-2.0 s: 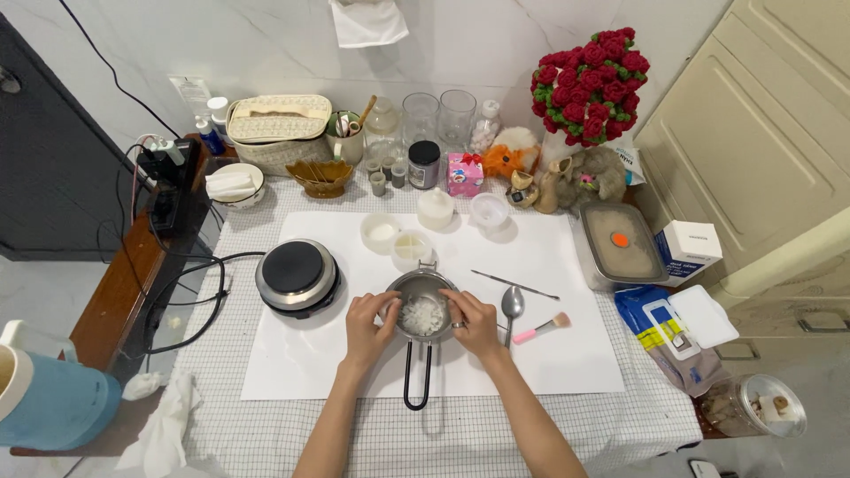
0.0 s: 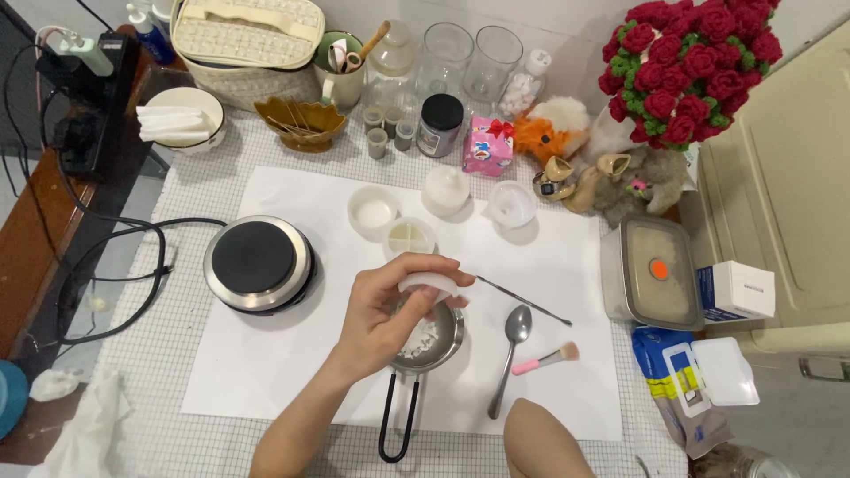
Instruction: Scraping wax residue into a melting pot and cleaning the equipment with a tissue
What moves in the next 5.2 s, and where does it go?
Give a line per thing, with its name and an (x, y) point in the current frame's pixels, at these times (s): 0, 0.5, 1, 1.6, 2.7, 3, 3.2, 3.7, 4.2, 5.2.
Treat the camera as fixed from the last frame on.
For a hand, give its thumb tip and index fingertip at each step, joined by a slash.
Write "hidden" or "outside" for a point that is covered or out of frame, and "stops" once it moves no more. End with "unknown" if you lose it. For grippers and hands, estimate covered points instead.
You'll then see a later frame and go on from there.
white translucent wax piece: (428, 283) hidden hidden (445, 270) (428, 268) (435, 262) (429, 270) (415, 289) (422, 307) (426, 267)
thin metal scraper with a hooked tip: (643, 467) (600, 372) (577, 295) hidden (519, 290) (517, 303) (519, 304) (536, 305) (532, 299) (480, 296)
left hand: (436, 287)/(458, 271) (412, 321)/(465, 329) (425, 305)/(459, 294) (446, 275)/(468, 258) (446, 279)/(463, 243) (426, 266)/(464, 261) (428, 267)/(469, 270) (463, 301)/(461, 288) (457, 325)/(465, 296) (406, 267)/(455, 261)

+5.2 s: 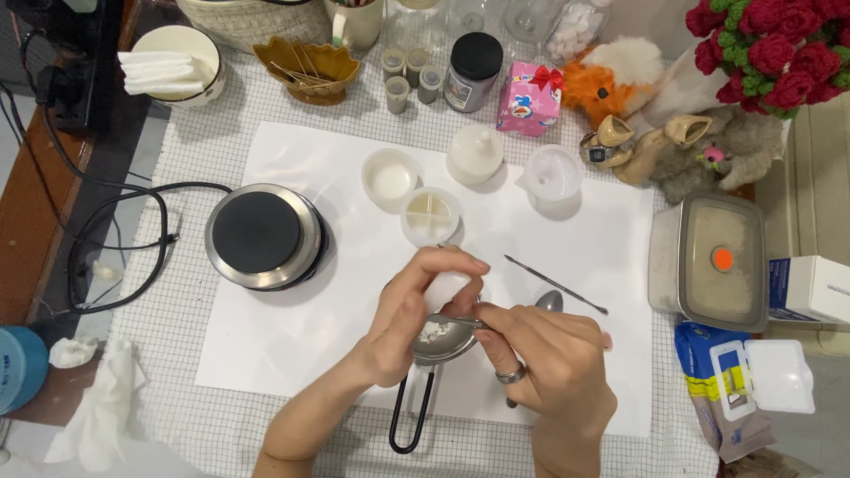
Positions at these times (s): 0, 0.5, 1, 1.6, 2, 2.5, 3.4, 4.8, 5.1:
white translucent wax piece: (444, 288) (451, 308) (448, 320) (425, 311) (418, 320) (417, 320) (454, 293) (424, 289) (435, 308)
thin metal scraper with a hooked tip: (511, 328) (514, 333) (522, 335) (473, 314) (465, 313) (467, 302) (511, 311) (492, 343) (494, 350)
left hand: (418, 294)/(481, 275) (491, 343)/(477, 306) (490, 364)/(474, 308) (467, 317)/(444, 289) (452, 324)/(435, 297) (453, 306)/(433, 291) (449, 315)/(480, 265) (415, 297)/(451, 276) (477, 354)/(467, 283)
right hand: (484, 327)/(483, 315) (496, 341)/(492, 332) (499, 351)/(492, 325) (490, 301)/(478, 311) (491, 321)/(465, 301) (493, 304)/(462, 289) (499, 308)/(498, 283) (506, 343)/(484, 315) (503, 350)/(488, 305)

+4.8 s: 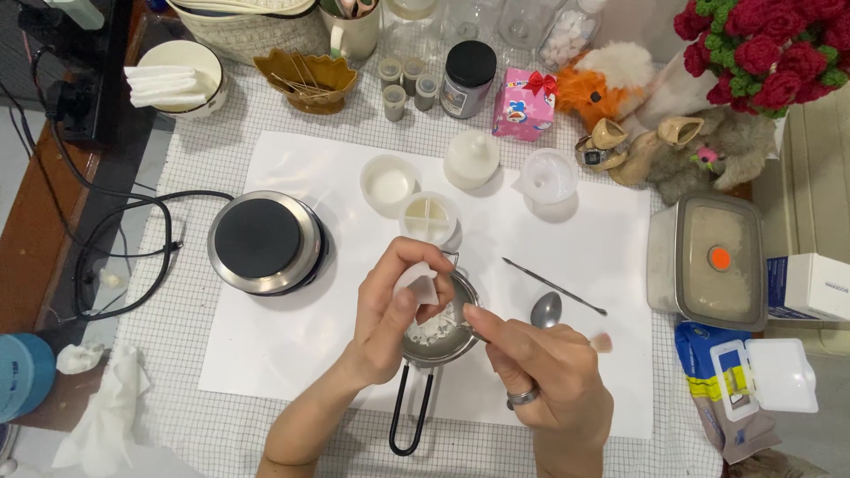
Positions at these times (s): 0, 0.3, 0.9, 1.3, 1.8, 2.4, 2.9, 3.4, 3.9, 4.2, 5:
white translucent wax piece: (417, 285) (428, 304) (437, 326) (427, 319) (416, 317) (427, 297) (417, 298) (395, 310) (397, 309) (402, 305) (410, 288)
thin metal scraper with a hooked tip: (486, 340) (488, 345) (478, 339) (481, 337) (485, 335) (489, 332) (463, 335) (434, 336) (436, 324) (437, 317) (432, 325)
left hand: (408, 292)/(445, 274) (469, 348)/(460, 280) (491, 346)/(462, 318) (475, 321)/(458, 312) (479, 320)/(461, 320) (413, 294)/(434, 278) (398, 299)/(437, 290) (358, 320)/(399, 296) (363, 314)/(400, 294) (363, 307)/(400, 292) (374, 252)/(418, 278)
right hand: (500, 339)/(478, 312) (496, 346)/(481, 302) (505, 346)/(473, 312) (506, 340)/(461, 311) (518, 319)/(490, 287) (485, 336)/(475, 291) (467, 337)/(460, 292) (434, 340)/(422, 295) (442, 319)/(424, 297) (448, 311)/(424, 294) (445, 301)/(426, 286)

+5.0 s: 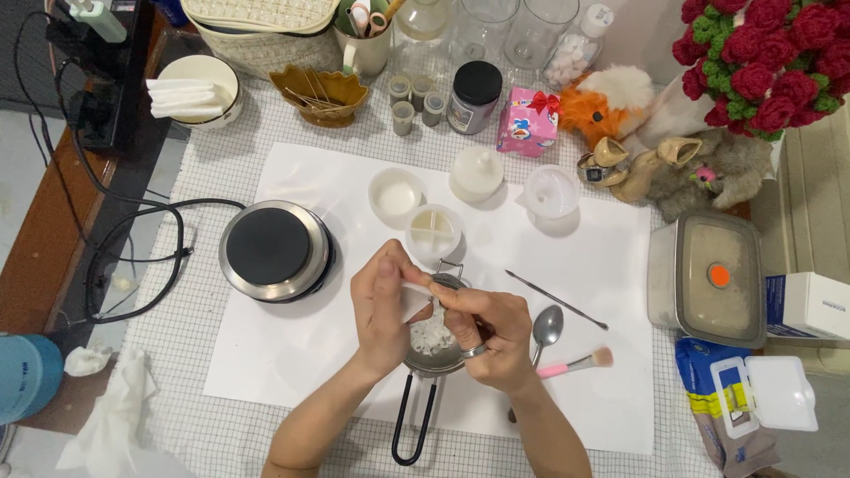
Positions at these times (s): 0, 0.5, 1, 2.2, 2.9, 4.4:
white translucent wax piece: (416, 295) (399, 295) (398, 314) (398, 298) (394, 312) (398, 315)
left hand: (383, 259)/(424, 286) (366, 296)/(401, 287) (348, 320)/(395, 301) (355, 299)/(401, 285) (350, 324)/(391, 300) (354, 328)/(394, 304)
right hand: (449, 308)/(432, 293) (424, 334)/(420, 280) (424, 335)/(413, 300) (431, 326)/(413, 281) (424, 331)/(410, 292) (433, 325)/(416, 298)

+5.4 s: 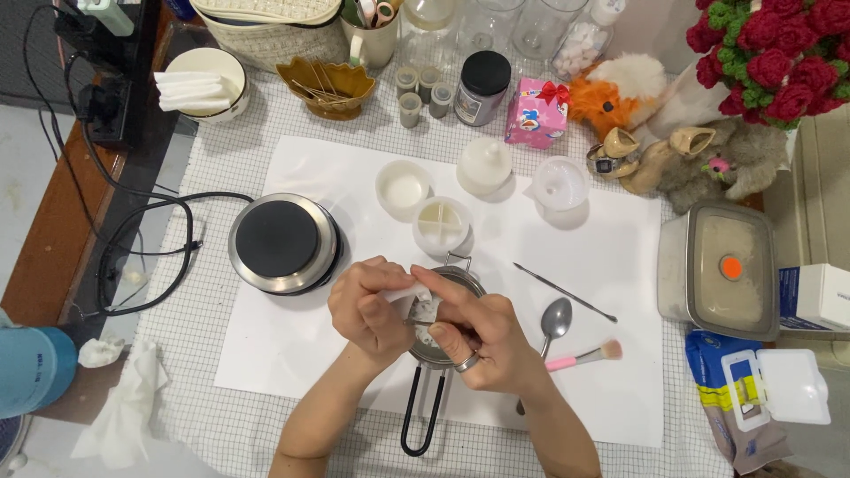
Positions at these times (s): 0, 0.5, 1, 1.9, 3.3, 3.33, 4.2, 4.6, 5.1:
left hand: (362, 302)/(411, 283) (375, 311)/(410, 291) (373, 302)/(407, 279) (380, 303)/(429, 289) (376, 297)/(425, 280) (375, 298)/(421, 280) (379, 313)/(415, 294) (367, 285)/(407, 274) (359, 301)/(404, 281)
right hand: (437, 323)/(420, 273) (451, 305)/(431, 283) (436, 317)/(422, 269) (454, 300)/(433, 281) (452, 314)/(431, 273) (449, 314)/(430, 272) (471, 325)/(433, 283) (433, 315)/(423, 263) (434, 309)/(419, 275)

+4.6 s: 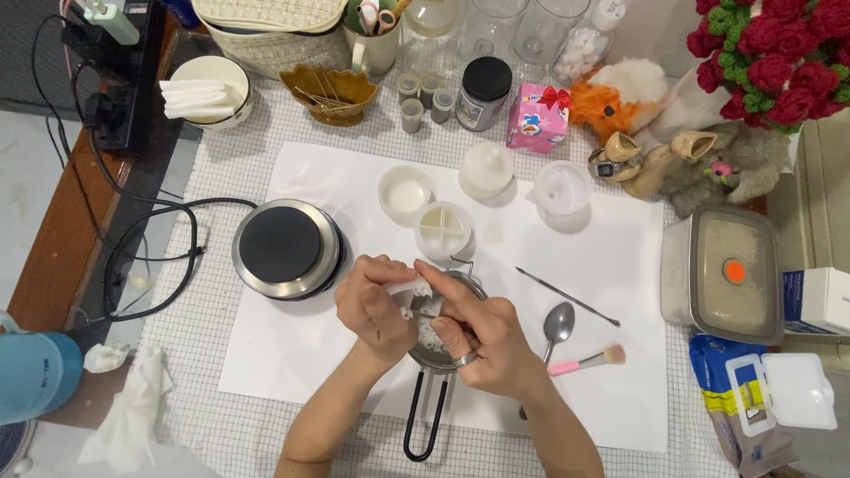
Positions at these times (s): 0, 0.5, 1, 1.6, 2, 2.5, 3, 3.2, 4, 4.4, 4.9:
white translucent wax piece: (409, 289) (408, 298) (432, 294) (444, 283) (421, 278) (430, 285) (426, 287) (429, 287) (441, 290) (447, 299) (460, 302)
thin metal scraper with a hooked tip: (449, 323) (454, 321) (475, 332) (493, 309) (505, 294) (537, 363) (540, 357) (540, 357) (538, 349) (527, 334) (521, 339)
left hand: (368, 290)/(408, 278) (361, 305)/(405, 285) (394, 289)/(437, 281) (416, 253)/(448, 275) (402, 238)/(430, 263) (432, 258)/(459, 277) (454, 276)/(465, 281) (455, 282)/(466, 279) (472, 311)/(476, 276) (474, 321)/(484, 289) (499, 326)/(479, 271)
right hand: (434, 319)/(424, 267) (435, 313)/(420, 279) (473, 291)/(441, 272) (479, 282)/(454, 261) (510, 306)/(490, 280) (543, 404)/(459, 345) (545, 392)/(462, 335) (551, 391)/(463, 335) (562, 399)/(481, 331) (521, 332)/(514, 282) (522, 301)/(485, 280)

